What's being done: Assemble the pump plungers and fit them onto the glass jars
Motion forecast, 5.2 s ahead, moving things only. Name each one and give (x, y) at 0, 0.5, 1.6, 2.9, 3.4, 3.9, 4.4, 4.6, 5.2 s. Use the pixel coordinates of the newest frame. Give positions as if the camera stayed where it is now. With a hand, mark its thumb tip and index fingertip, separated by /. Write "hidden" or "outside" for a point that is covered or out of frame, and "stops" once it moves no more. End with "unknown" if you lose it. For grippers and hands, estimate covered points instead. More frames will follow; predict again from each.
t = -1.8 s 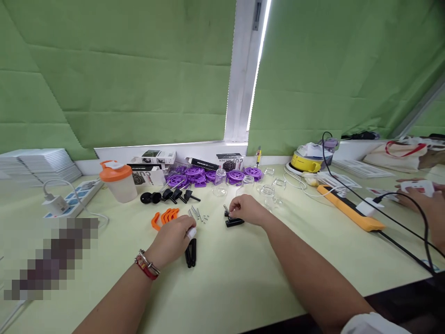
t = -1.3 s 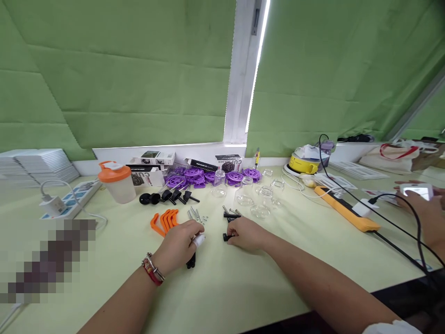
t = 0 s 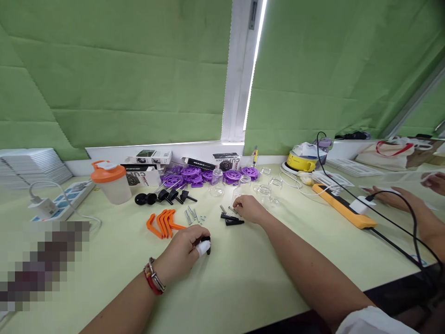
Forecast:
black plastic tube: (208, 246) (205, 241) (202, 242) (204, 240) (202, 246) (203, 248) (204, 250) (201, 256) (198, 259)
left hand: (208, 242)/(211, 243) (207, 245)/(209, 243) (207, 247)/(209, 247) (206, 246)/(208, 246) (206, 246)/(205, 248) (207, 244)/(204, 246) (204, 241)/(207, 245) (200, 239)/(205, 243) (195, 237)/(199, 241)
right hand: (237, 210)/(233, 211) (238, 215)/(234, 217) (212, 235)/(207, 239) (214, 212)/(212, 213) (205, 241)/(208, 234) (204, 246)/(203, 234) (207, 250)/(201, 242) (201, 248)/(201, 238) (196, 247)/(196, 239)

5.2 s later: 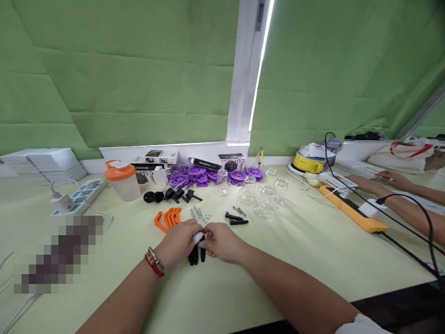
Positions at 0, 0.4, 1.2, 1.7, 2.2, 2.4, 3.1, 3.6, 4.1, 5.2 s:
black plastic tube: (238, 223) (236, 222) (225, 232) (210, 235) stops
left hand: (200, 234)/(204, 238) (201, 227)/(204, 230) (205, 233)/(211, 227) (215, 237)/(217, 237) (215, 241)/(216, 241) (215, 242)/(217, 241) (215, 240)/(217, 243) (215, 239)/(215, 244) (217, 239)/(218, 243) (215, 240)/(211, 246)
right hand: (201, 244)/(201, 236) (241, 229)/(238, 223) (231, 237)/(229, 233) (232, 211)/(228, 211) (239, 212)/(236, 216) (240, 213)/(236, 216) (227, 215)/(224, 218) (217, 233)/(211, 236) (246, 208)/(243, 206) (217, 233)/(212, 227)

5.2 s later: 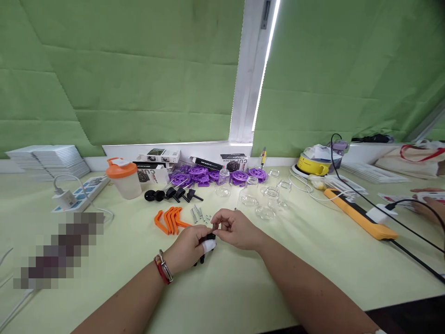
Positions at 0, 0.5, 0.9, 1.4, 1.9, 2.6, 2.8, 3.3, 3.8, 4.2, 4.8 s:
black plastic tube: (210, 237) (210, 238) (213, 247) stops
black plastic tube: (237, 218) (237, 218) (237, 218) (237, 218) (235, 218) (214, 241) (212, 245) (211, 247) (211, 246) (214, 247) (211, 243)
left hand: (214, 242)/(210, 248) (214, 241)/(215, 243) (204, 231)/(212, 228) (209, 251)/(211, 240) (209, 243)/(212, 233) (221, 250)/(217, 249) (221, 254)/(216, 251) (221, 255)/(217, 253) (224, 255)/(215, 252) (221, 254)/(218, 251) (219, 250)/(215, 252)
right hand: (217, 234)/(212, 229) (215, 240)/(214, 240) (214, 237)/(213, 232) (206, 239)/(208, 239) (240, 227)/(239, 222) (238, 212)/(234, 211) (236, 214)/(233, 214) (226, 220)/(224, 223) (213, 244)/(210, 245) (237, 206)/(233, 203) (215, 234)/(212, 228)

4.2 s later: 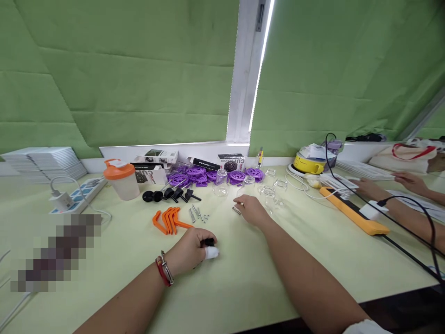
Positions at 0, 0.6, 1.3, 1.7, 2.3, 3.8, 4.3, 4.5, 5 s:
black plastic tube: (209, 242) (208, 239) (208, 241) (214, 242) (216, 248) (217, 237) (221, 235) (223, 234) (235, 212)
black plastic tube: (193, 258) (193, 258) (193, 258) (193, 258) (202, 256) hidden hidden hidden hidden
black plastic tube: (188, 259) (188, 259) (188, 259) (188, 259) (196, 259) (189, 264) (190, 255) (198, 250) hidden
left hand: (219, 252)/(216, 250) (217, 248)/(212, 250) (217, 247)/(217, 246) (203, 244)/(204, 226) (192, 265)/(204, 245) (179, 212)/(181, 215) (180, 214)/(183, 215) (177, 213)/(180, 212) (167, 212)/(167, 206)
right hand: (235, 205)/(230, 202) (212, 232)/(210, 227) (212, 242)/(212, 241) (215, 234)/(218, 232) (214, 234)/(216, 235) (198, 270)/(187, 254) (193, 262)/(183, 244) (203, 259)/(193, 244) (214, 224)/(213, 212)

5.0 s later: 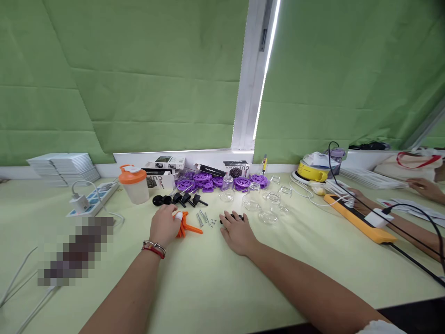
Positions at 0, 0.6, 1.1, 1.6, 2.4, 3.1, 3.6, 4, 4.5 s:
black plastic tube: (242, 217) (238, 208) (239, 208) (240, 211) (241, 215) stops
black pump cap with metal rod: (197, 199) (197, 199) (197, 199) (197, 199) (197, 199) (199, 201) (180, 187) (165, 209) (185, 221)
orange pump lever: (188, 226) (192, 227) (192, 227) (189, 224) (189, 224) (189, 224) (189, 224) (187, 225) (221, 209)
left hand: (177, 215)/(177, 210) (189, 217)/(187, 210) (188, 218)/(187, 210) (180, 215)/(178, 202) outside/(222, 274) (197, 205)/(202, 200) (187, 194)/(185, 183) (169, 213)/(164, 202) (185, 215)/(189, 205)
right hand: (222, 228)/(220, 216) (218, 218)/(219, 206) (218, 218)/(219, 205) (216, 218)/(219, 200) (220, 306)/(210, 263) unknown

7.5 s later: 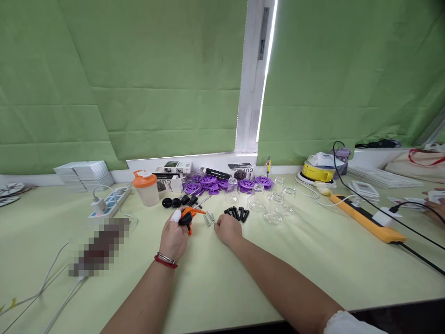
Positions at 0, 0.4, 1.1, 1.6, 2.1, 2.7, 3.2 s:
right hand: (218, 225)/(218, 227) (218, 226)/(218, 227) (233, 216)/(228, 217) (232, 224)/(226, 226) (235, 213)/(229, 210) (244, 234)/(241, 237) (236, 233)/(232, 234)

